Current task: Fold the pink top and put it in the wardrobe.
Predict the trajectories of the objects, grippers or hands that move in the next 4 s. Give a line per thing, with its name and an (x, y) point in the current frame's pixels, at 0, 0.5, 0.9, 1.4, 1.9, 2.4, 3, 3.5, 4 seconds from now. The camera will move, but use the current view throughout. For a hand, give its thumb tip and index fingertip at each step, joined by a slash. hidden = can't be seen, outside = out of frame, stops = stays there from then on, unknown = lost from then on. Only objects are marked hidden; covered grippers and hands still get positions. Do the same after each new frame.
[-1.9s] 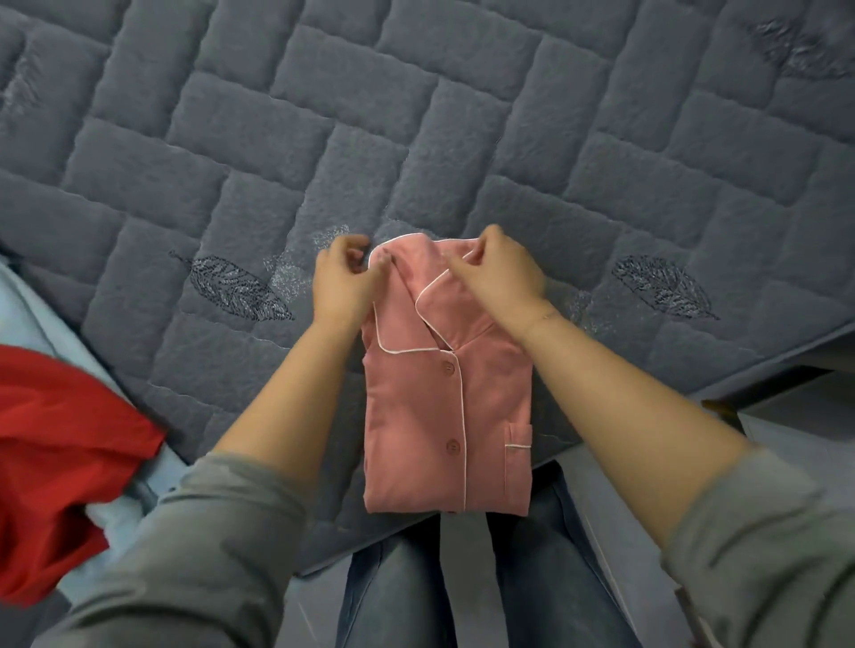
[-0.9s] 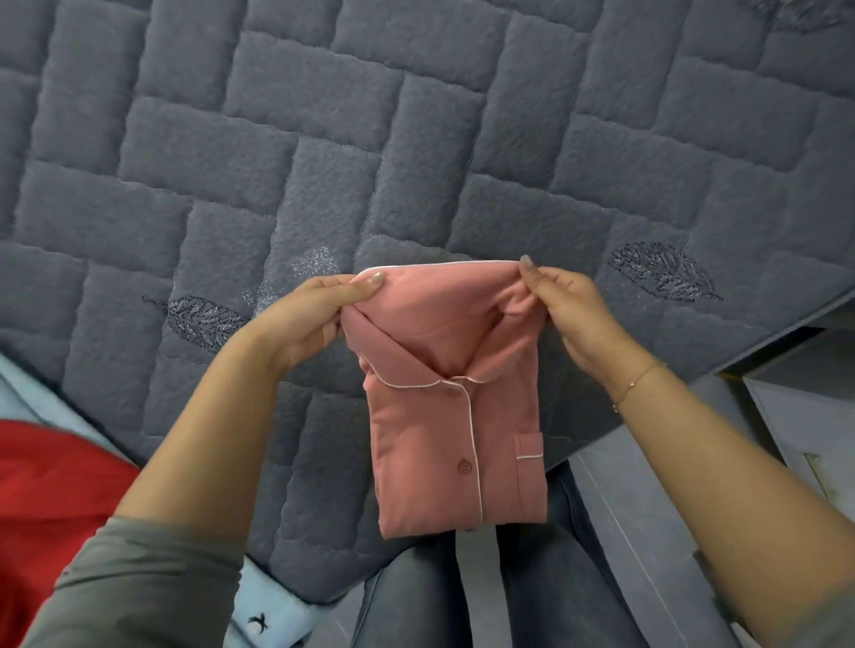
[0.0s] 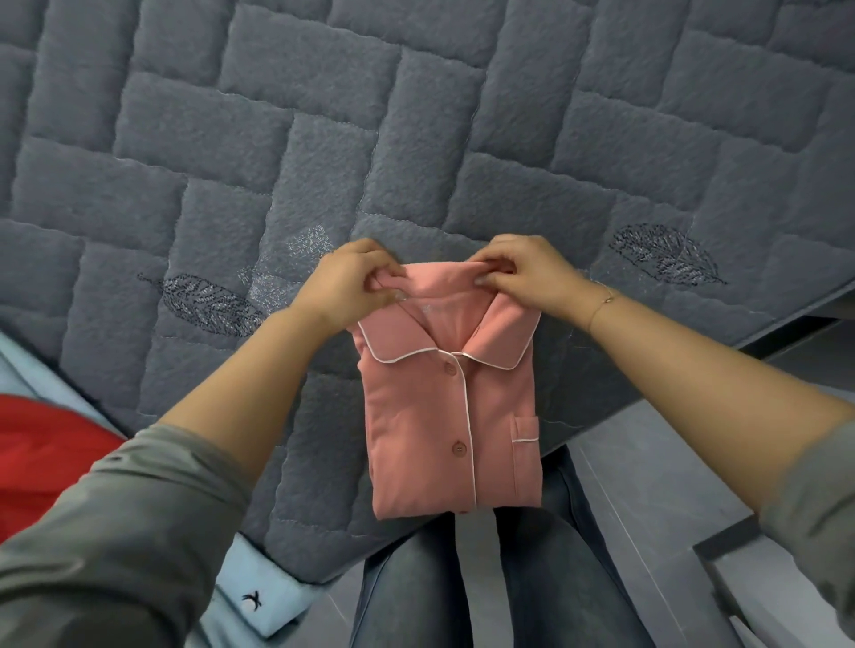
pink pajama top: (450, 389) (450, 388) (449, 388) (449, 388) (452, 386) (522, 471) hidden hidden hidden
left hand: (399, 293)/(399, 271) (404, 272)/(393, 272) (345, 344)/(343, 348) (355, 407)/(345, 400) (412, 318)/(404, 317) (470, 441)/(449, 404) unknown
right hand: (479, 281)/(466, 264) (485, 270)/(490, 277) (547, 327)/(548, 324) (527, 389)/(527, 379) (489, 310)/(489, 299) (629, 474)/(633, 426) unknown

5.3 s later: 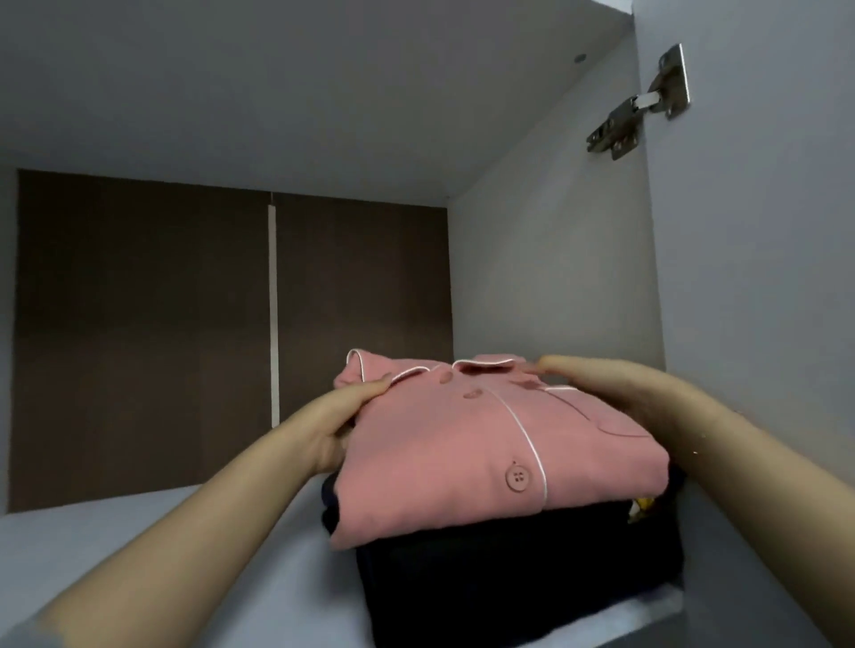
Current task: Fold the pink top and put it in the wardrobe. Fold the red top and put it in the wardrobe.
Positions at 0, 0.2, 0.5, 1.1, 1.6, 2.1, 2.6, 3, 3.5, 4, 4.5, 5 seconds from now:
pink pajama top: (488, 430) (495, 436) (498, 413) (431, 436) (435, 516) hidden hidden hidden hidden hidden hidden hidden
left hand: (398, 382)/(403, 392) (404, 406)/(406, 402) (412, 415)/(413, 404) (399, 467)/(390, 439) (355, 468)/(367, 491) unknown
right hand: (516, 377)/(513, 405) (537, 400)/(523, 363) (548, 391)/(544, 400) (431, 424)/(436, 420) (537, 530)/(516, 482) unknown

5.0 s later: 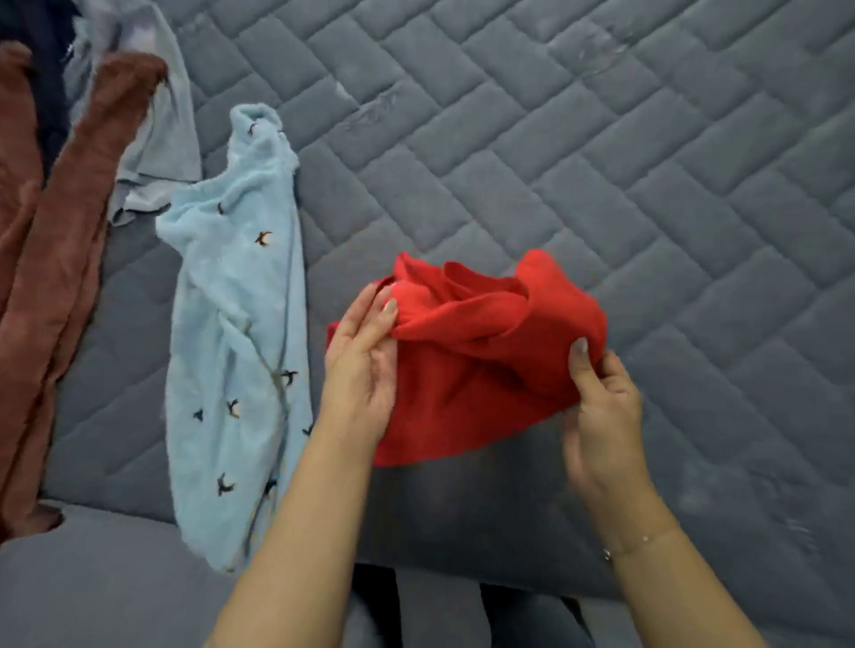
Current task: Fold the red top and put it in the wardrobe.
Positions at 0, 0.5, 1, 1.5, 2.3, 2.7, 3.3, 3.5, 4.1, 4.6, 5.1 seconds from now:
red polo shirt: (474, 358) (834, 253) (591, 389) (571, 383) hidden hidden outside outside (601, 312) (621, 299) (682, 190)
left hand: (402, 310)/(387, 286) (726, 209)/(712, 150) (499, 417)/(475, 413) (474, 355)/(486, 354) unknown
right hand: (581, 337)/(566, 330) outside (629, 429)/(612, 417) (568, 322)/(575, 303) unknown

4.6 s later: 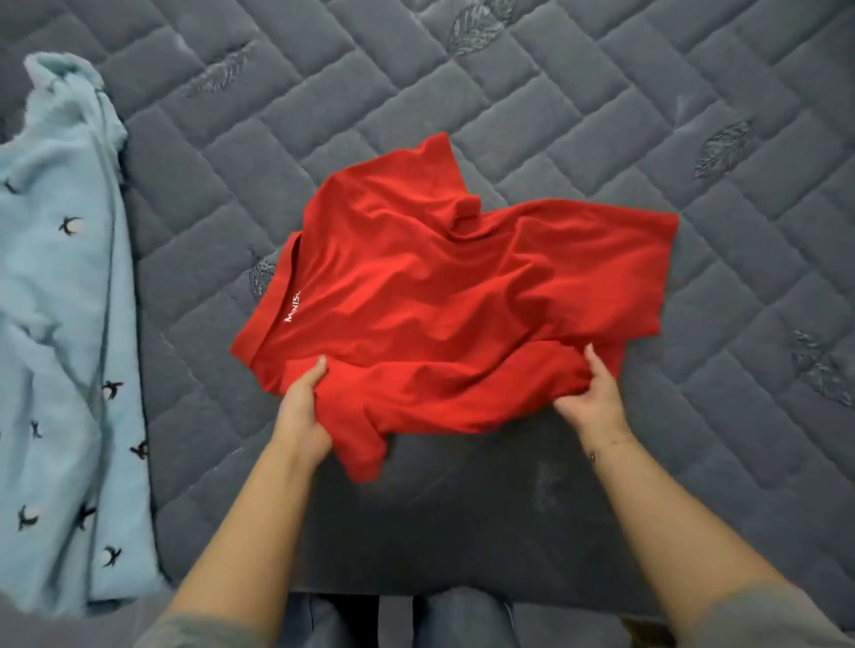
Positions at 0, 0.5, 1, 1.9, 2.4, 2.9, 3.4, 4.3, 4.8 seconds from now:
red polo shirt: (468, 305) (491, 197) (474, 361) (481, 317) (483, 311) (491, 393) (483, 403) (464, 400) (477, 403)
left hand: (335, 364)/(348, 368) (237, 199)/(285, 181) (330, 482)/(337, 499) (307, 416)/(313, 415) (313, 371)/(307, 384) (292, 488)/(270, 504) (264, 453)/(250, 438) (269, 367)/(242, 349) (351, 405)/(340, 363)
right hand: (576, 348)/(561, 344) (732, 184)/(713, 161) (632, 508)/(633, 497) (622, 433)/(603, 442) (631, 380)/(621, 382) (656, 482)/(653, 479) (573, 520)/(556, 512) (414, 500)/(405, 530) (389, 421)/(402, 410)

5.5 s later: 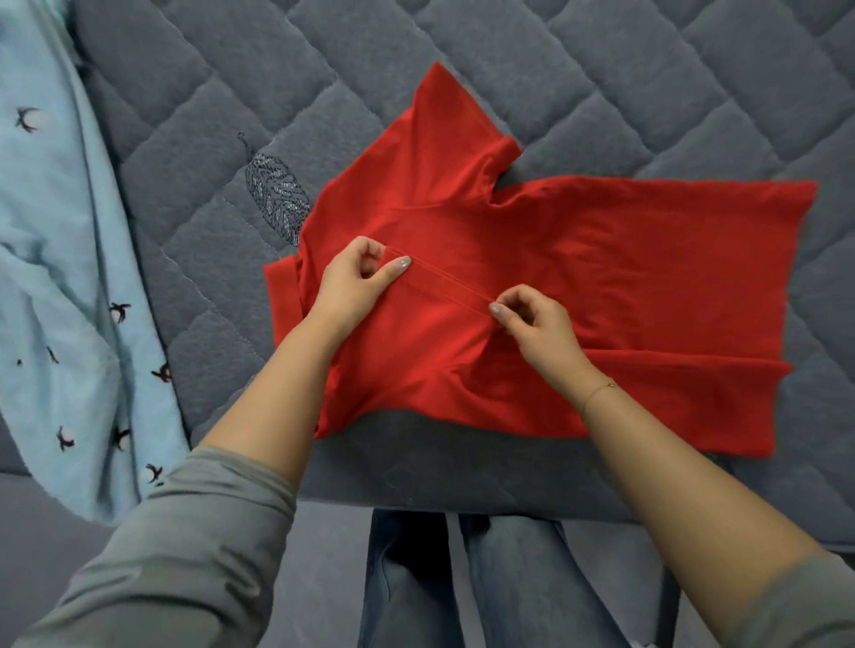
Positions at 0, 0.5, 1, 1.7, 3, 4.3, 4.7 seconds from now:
red polo shirt: (541, 294) (535, 305) (512, 321) (519, 327) (524, 306) (519, 355) (528, 348)
left hand: (406, 260)/(390, 260) (390, 309)/(383, 293) (323, 445)/(300, 430) (345, 427)/(333, 408) (521, 228)/(533, 170) (468, 200)/(446, 214) (364, 396)/(354, 396)
right hand: (490, 307)/(492, 312) (462, 341)/(468, 335) (470, 437)/(461, 433) (592, 423)/(579, 420) (719, 225)/(719, 165) (501, 271)/(504, 275) (468, 375)/(470, 356)

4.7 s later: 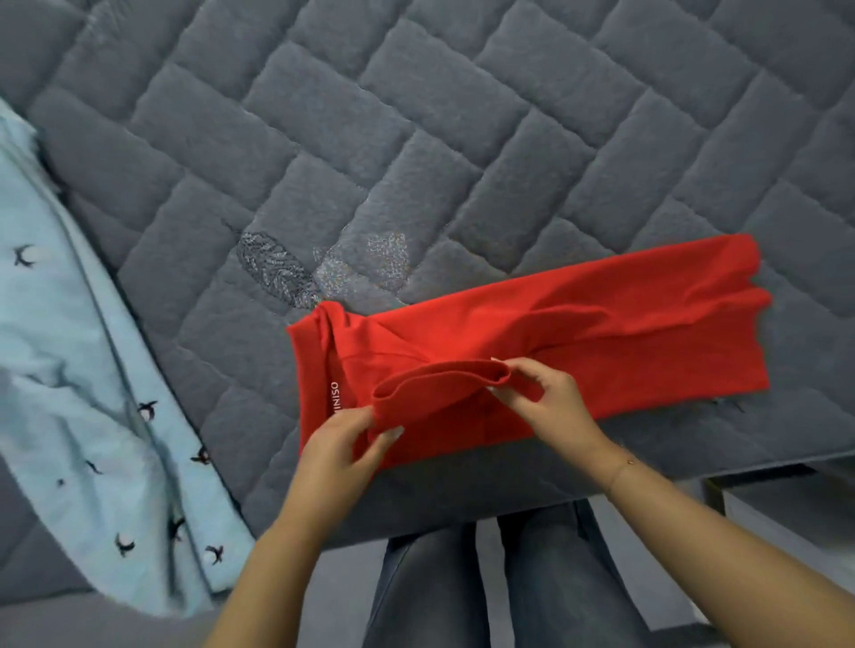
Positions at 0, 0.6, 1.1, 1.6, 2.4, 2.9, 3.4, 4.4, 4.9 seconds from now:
red polo shirt: (534, 347) (535, 356) (531, 358) (530, 356) (534, 354) (535, 352) (531, 351) (506, 354) (507, 356)
left hand: (402, 429)/(392, 432) (339, 337)/(337, 334) (280, 344)/(306, 344) (338, 326)/(333, 339) (316, 312)/(316, 298) (319, 330)/(326, 325) (349, 359)/(339, 361) (558, 378)/(552, 349) (627, 353)/(613, 308)
right hand: (488, 386)/(486, 368) (476, 344)/(486, 319) (433, 376)/(429, 321) (438, 352)/(423, 339) (443, 277)/(456, 278) (473, 349)/(474, 340) (559, 351)/(558, 349) (732, 321)/(746, 313) (719, 320)/(713, 296)

